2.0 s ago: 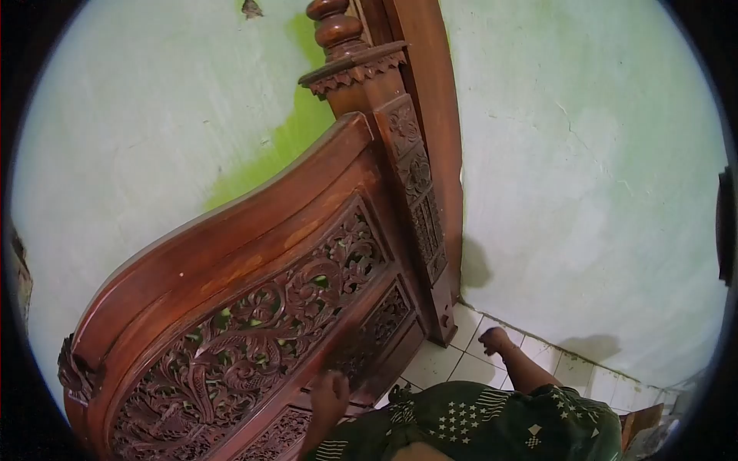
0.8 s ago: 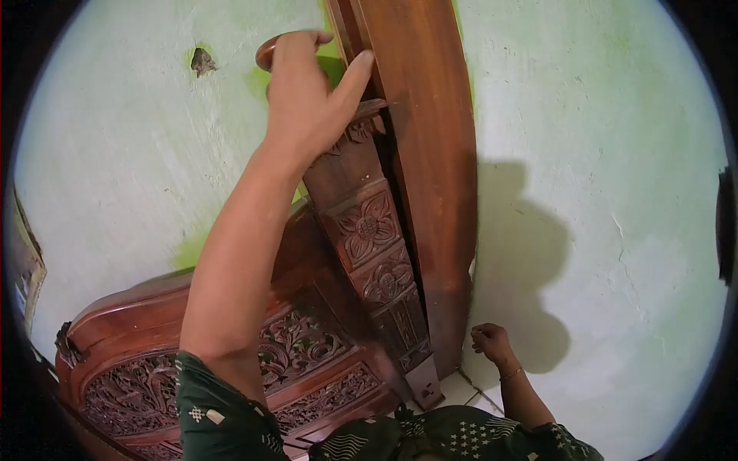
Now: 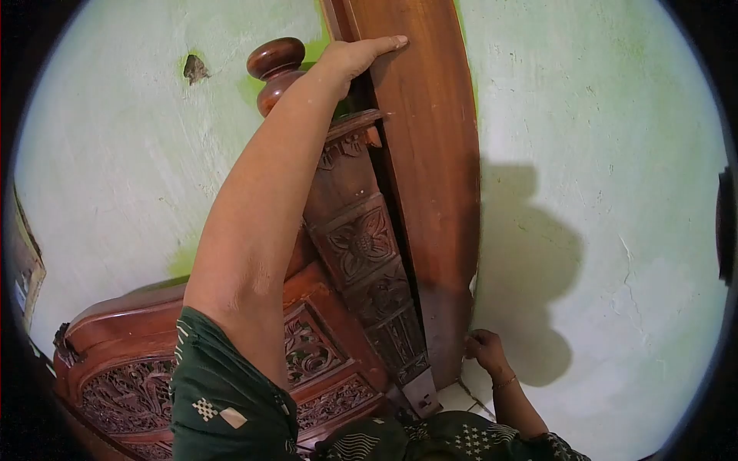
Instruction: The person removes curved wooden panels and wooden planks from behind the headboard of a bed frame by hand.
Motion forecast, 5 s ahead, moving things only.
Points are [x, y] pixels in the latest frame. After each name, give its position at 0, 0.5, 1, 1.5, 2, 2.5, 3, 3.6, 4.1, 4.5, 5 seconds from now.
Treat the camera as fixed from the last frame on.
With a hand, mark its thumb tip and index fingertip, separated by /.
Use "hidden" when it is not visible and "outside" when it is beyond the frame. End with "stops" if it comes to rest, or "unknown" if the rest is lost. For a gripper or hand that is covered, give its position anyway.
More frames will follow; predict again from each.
long brown wooden bed rail: [436, 167] [439, 179] [449, 183] [502, 190] [559, 197] [645, 290] [620, 367] [273, 380] outside outside hidden
left hand: [406, 43]/[361, 56] [409, 52]/[346, 49] [426, 58]/[393, 50] [518, 47]/[450, 18] [599, 60]/[490, 12] unknown
right hand: [467, 339]/[466, 340] [470, 339]/[468, 337] [467, 337]/[465, 334] [544, 294]/[551, 274] [564, 303]/[541, 297] [590, 402]/[587, 356] outside/[525, 447] outside outside outside outside

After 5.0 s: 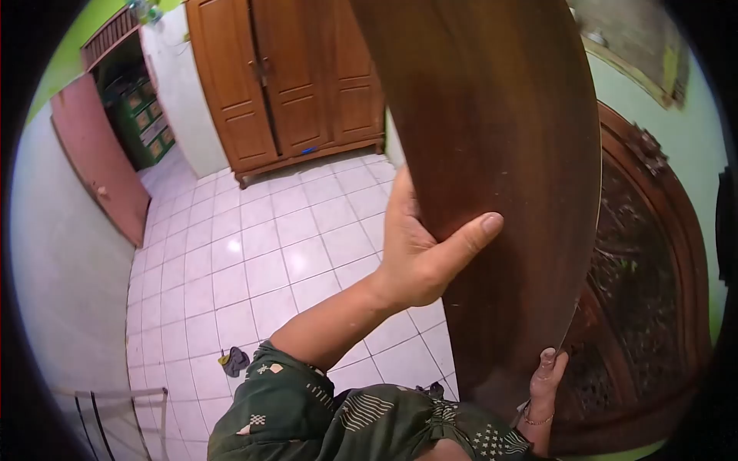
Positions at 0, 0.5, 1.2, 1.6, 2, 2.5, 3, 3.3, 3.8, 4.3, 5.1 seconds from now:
long brown wooden bed rail: [525, 219] [453, 156] [324, 93] [290, 86] [248, 88] [215, 86] [206, 85] [197, 82] [195, 81] [190, 76] [186, 71]
left hand: [493, 223]/[463, 155] [424, 145]/[398, 119] [282, 87]/[275, 79] [266, 83]/[259, 78] [229, 89]/[225, 86] [198, 90]/[195, 87] [193, 88]/[191, 89] [185, 88]/[185, 87] [181, 88]/[182, 86] [178, 80]/[180, 79] [175, 72]/[176, 70]
right hand: [546, 351]/[544, 347] [513, 277]/[511, 287] [395, 185]/[405, 205] [348, 147]/[359, 165] [294, 128]/[308, 143] [253, 120]/[261, 135] [238, 112]/[242, 126] [221, 108]/[228, 120] [216, 111]/[220, 122] [202, 102]/[206, 113] [191, 98]/[198, 104]

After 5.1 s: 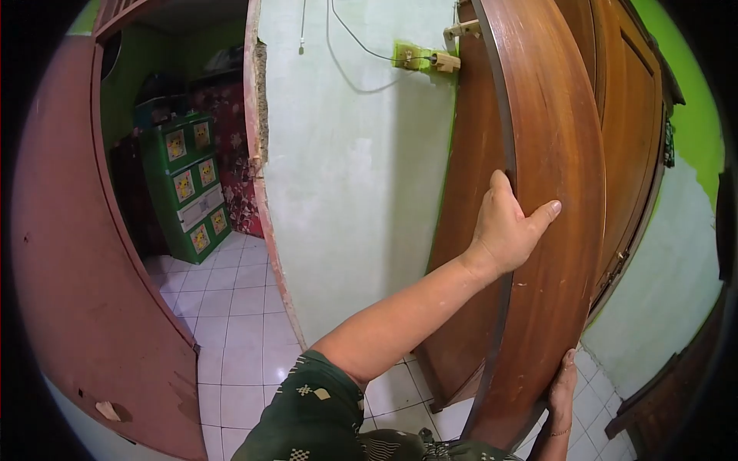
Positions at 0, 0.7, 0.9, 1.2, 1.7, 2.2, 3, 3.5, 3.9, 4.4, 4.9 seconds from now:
long brown wooden bed rail: [557, 219] [523, 180] [501, 169] [491, 165] [478, 147] [478, 144] [475, 147] [470, 145] [458, 142] [457, 146] [461, 147]
left hand: [550, 206]/[524, 189] [499, 127]/[466, 122] [477, 109]/[453, 109] [465, 102]/[443, 105] [455, 94]/[437, 92] [457, 110]/[438, 106] [456, 118]/[437, 116] [452, 115]/[432, 116] [440, 117]/[421, 116] [439, 120]/[420, 118] [446, 120]/[427, 119]
right hand: [574, 349]/[548, 350] [545, 301]/[533, 297] [530, 283]/[520, 281] [522, 272]/[500, 281] [511, 236]/[494, 246] [496, 225]/[493, 234] [494, 222]/[489, 234] [488, 219]/[480, 232] [475, 214]/[476, 230] [476, 216]/[475, 231] [482, 214]/[478, 229]

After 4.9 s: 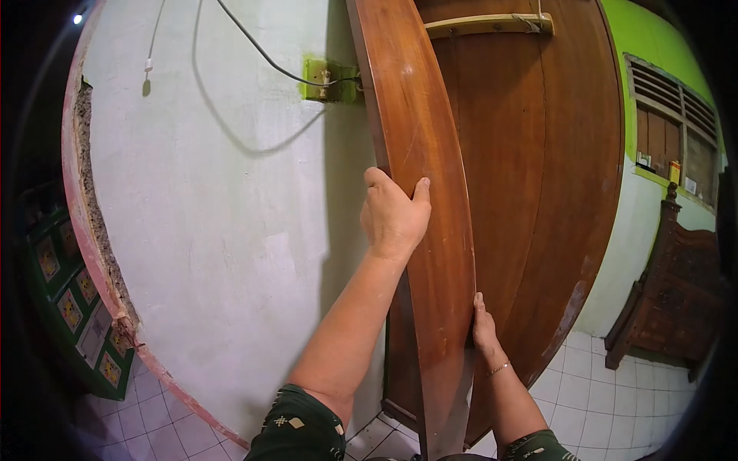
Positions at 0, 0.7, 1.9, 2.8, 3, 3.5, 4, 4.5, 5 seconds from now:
long brown wooden bed rail: [436, 213] [436, 306] [431, 323] [435, 234] [434, 233] [438, 235] [438, 242] [428, 265] [432, 327]
left hand: [424, 183]/[387, 185] [435, 270]/[403, 259] [434, 278]/[408, 261] [440, 287]/[401, 263] [439, 298]/[394, 262] [441, 318]/[405, 288] [437, 325]/[403, 290] [447, 354]/[429, 337] [449, 374]/[427, 362]
right hand: [480, 292]/[463, 301] [424, 423]/[469, 381] [424, 437]/[463, 406] [420, 437]/[465, 403] [422, 440]/[471, 409] [424, 451]/[475, 421] [429, 448]/[472, 422] outside/[487, 451] outside

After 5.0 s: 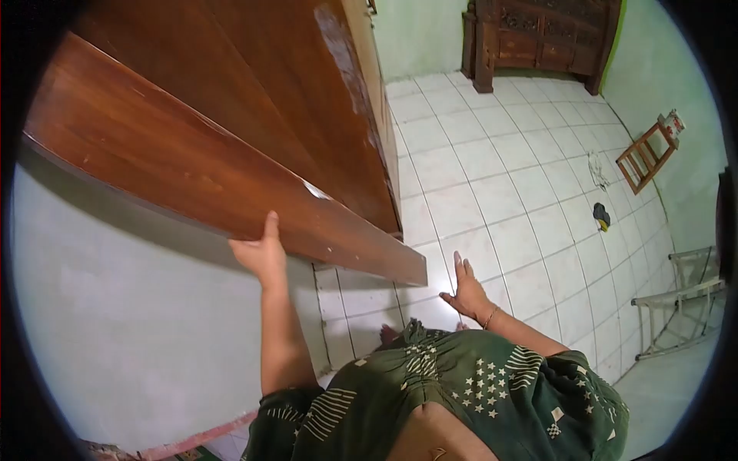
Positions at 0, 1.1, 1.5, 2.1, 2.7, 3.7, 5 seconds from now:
left hand: [270, 211]/[245, 217] [379, 302]/[348, 295] [397, 314]/[389, 311] [457, 244]/[449, 250] [442, 187]/[435, 192] [514, 113]/[509, 115] [547, 76]/[542, 77]
right hand: [443, 295]/[460, 252] [519, 305]/[532, 283] [528, 305]/[538, 302] [597, 275]/[599, 283] [571, 248]/[574, 254] [613, 162]/[615, 166] [620, 129]/[622, 132]

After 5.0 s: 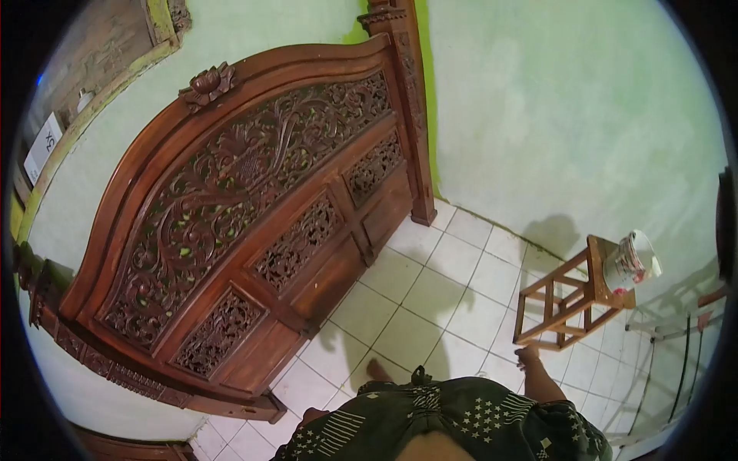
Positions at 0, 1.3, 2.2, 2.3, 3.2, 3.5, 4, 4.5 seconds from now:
long brown wooden bed rail: [417, 69] [417, 69] [417, 69] [417, 69] [407, 36] [416, 32] [439, 30] [464, 49]
left hand: [331, 410]/[324, 415] [424, 126]/[418, 123] outside outside outside outside outside outside
right hand: [511, 353]/[516, 356] [514, 228]/[517, 233] [471, 167]/[471, 171] [469, 159]/[469, 164] [464, 155]/[462, 159] [460, 136]/[459, 140] [461, 70]/[460, 68] [477, 65]/[471, 71]

